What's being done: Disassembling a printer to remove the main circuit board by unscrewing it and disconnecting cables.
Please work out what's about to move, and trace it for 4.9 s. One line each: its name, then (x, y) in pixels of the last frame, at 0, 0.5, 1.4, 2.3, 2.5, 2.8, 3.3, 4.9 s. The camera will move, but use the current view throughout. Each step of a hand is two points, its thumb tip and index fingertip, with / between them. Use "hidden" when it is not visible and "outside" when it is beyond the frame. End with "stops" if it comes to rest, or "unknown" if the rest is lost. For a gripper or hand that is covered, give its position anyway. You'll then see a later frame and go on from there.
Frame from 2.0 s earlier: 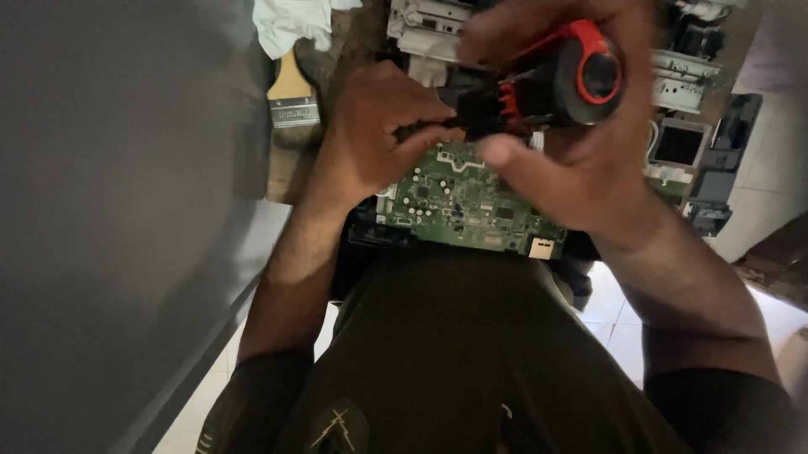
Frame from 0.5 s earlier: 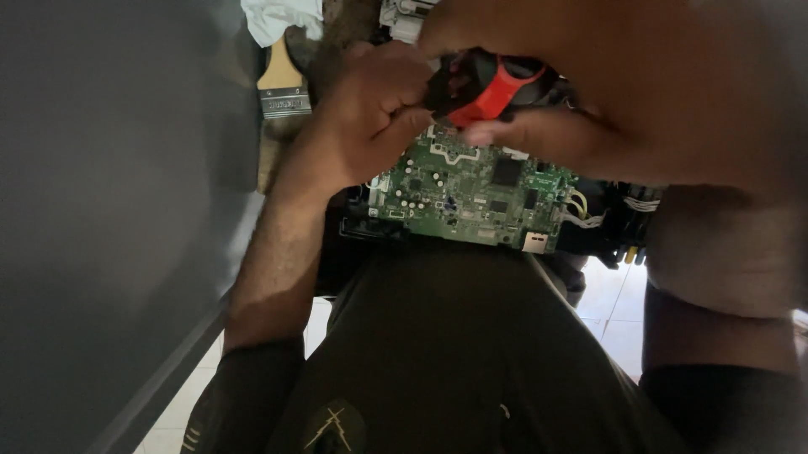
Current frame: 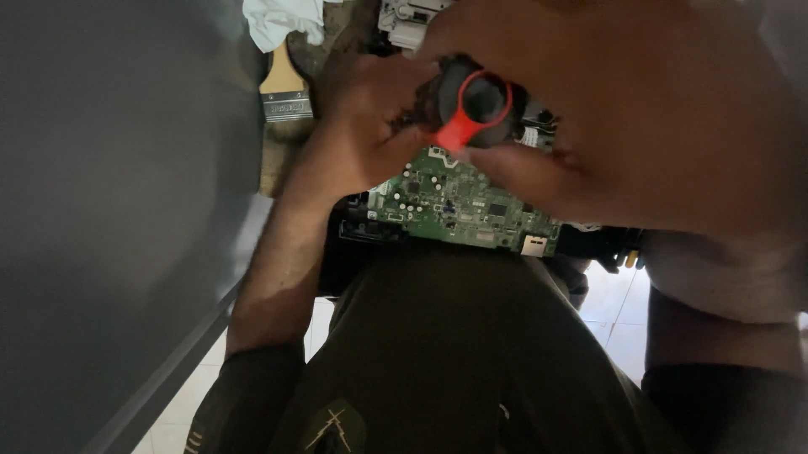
black and red screwdriver: (472, 103) (486, 64) (508, 75) (484, 29) (492, 46) (449, 86) (469, 71) (774, 257)
left hand: (450, 116)/(442, 114) (452, 117)/(437, 128) (445, 117)/(439, 109) (436, 106)/(423, 115) (443, 117)/(432, 111) (394, 123)/(397, 136) (425, 117)/(406, 132) (408, 129)/(413, 131)
right hand: (464, 132)/(456, 57) (470, 91)/(472, 26) (448, 88)/(448, 44) (418, 59)/(549, 125) (376, 76)/(519, 66) (390, 108)/(497, 94) (456, 110)/(487, 69) outside

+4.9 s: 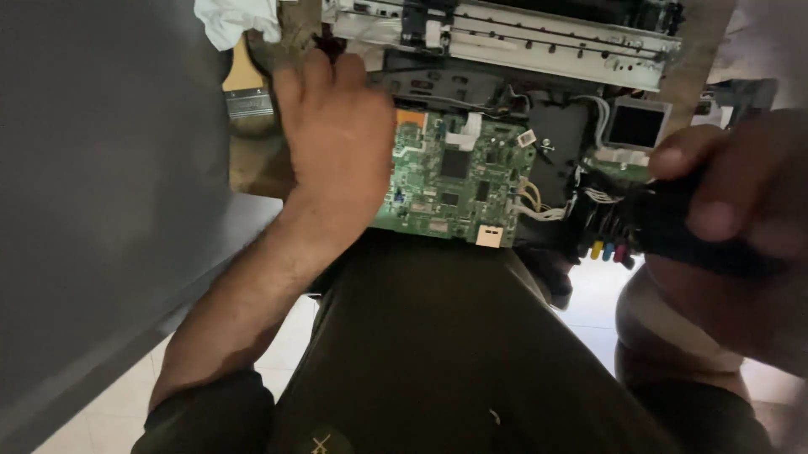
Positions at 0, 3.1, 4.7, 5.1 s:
black and red screwdriver: (688, 221) hidden hidden (425, 34)
left hand: (363, 116)/(366, 117) (351, 79)/(345, 104) (381, 81)/(350, 104) (366, 83)/(364, 94)

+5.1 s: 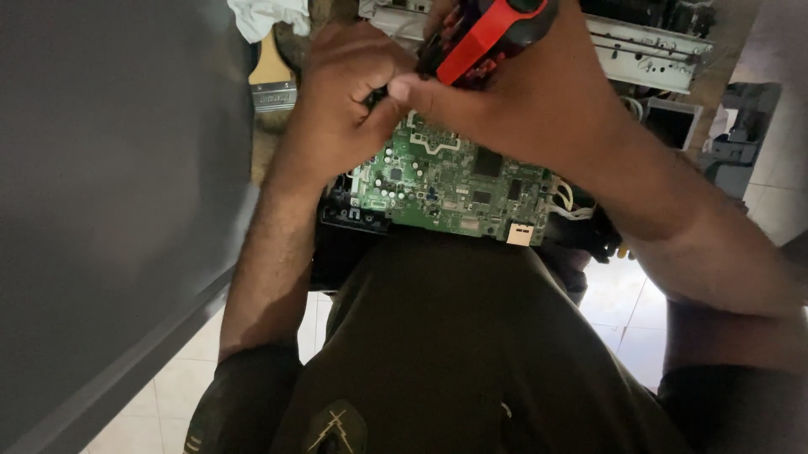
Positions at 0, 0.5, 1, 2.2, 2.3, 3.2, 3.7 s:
black and red screwdriver: (482, 38) (396, 42) (593, 41) (753, 134) (752, 132) (753, 144) (787, 170)
left hand: (405, 83)/(404, 95) (411, 84)/(407, 99) (414, 112)/(413, 85) (390, 113)/(390, 93) (381, 100)/(390, 108) (382, 109)/(392, 103) (581, 129)/(590, 109)
right hand: (395, 84)/(430, 45) (383, 115)/(392, 36) (519, 107)/(529, 29) (709, 172)/(767, 92) (707, 171)/(763, 92) (691, 185)/(741, 108) (798, 213)/(783, 123)

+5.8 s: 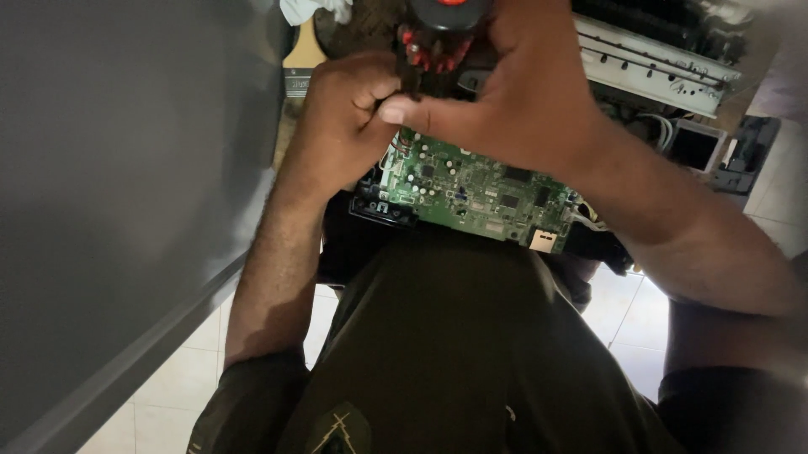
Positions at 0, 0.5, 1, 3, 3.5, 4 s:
black and red screwdriver: (437, 40) (476, 63) (441, 89) (474, 29) hidden hidden
left hand: (407, 83)/(365, 116) (419, 102)/(397, 112) (396, 101)/(384, 124) (438, 103)/(415, 112) (420, 80)/(411, 101) (437, 87)/(421, 93)
right hand: (377, 103)/(416, 50) (444, 86)/(406, 73) (391, 95)/(459, 54) (411, 63)/(409, 35) unknown

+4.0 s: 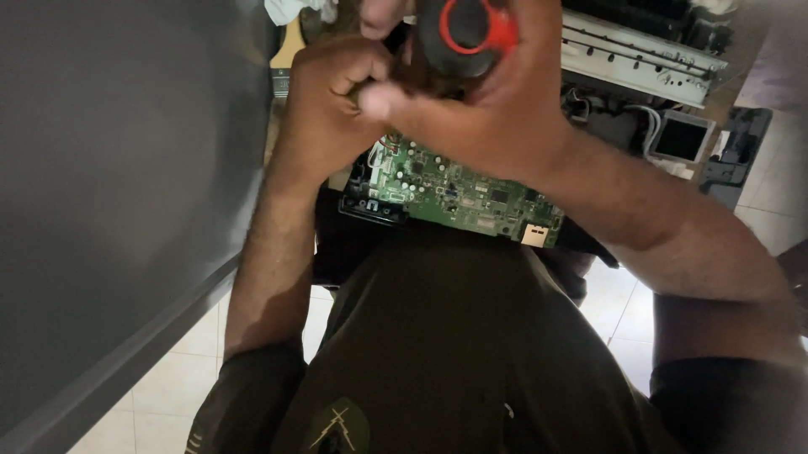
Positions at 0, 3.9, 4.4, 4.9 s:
left hand: (422, 89)/(406, 95) (369, 112)/(370, 123) (587, 151)/(598, 151) (552, 141)/(563, 166)

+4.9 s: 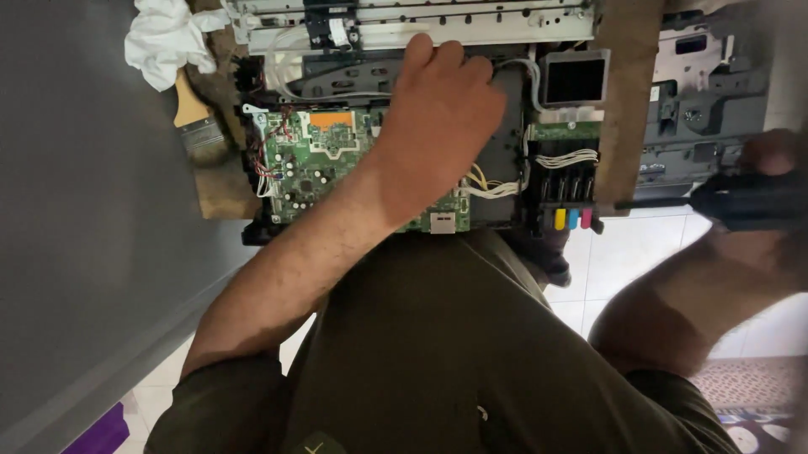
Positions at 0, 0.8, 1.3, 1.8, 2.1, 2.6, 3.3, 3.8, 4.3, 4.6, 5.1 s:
black and red screwdriver: (745, 202) (651, 87) hidden hidden hidden hidden hidden hidden hidden hidden hidden
yellow and white wire connector: (477, 177) (477, 177) (477, 177) (476, 169) (475, 164) (473, 157) (481, 157) (476, 158) (477, 155) (482, 160) (482, 170)
left hand: (456, 112)/(468, 135) (251, 124)/(248, 125) (413, 190)/(422, 164) (434, 205)/(457, 170) stops
right hand: outside/(803, 173) (615, 78)/(631, 64) (620, 89)/(628, 75) (467, 167)/(466, 159) (461, 154)/(466, 158) (486, 155)/(492, 164) (488, 155)/(493, 162) (478, 151)/(488, 167) (475, 156)/(488, 172) (479, 163)/(488, 174) (466, 177)/(476, 176)

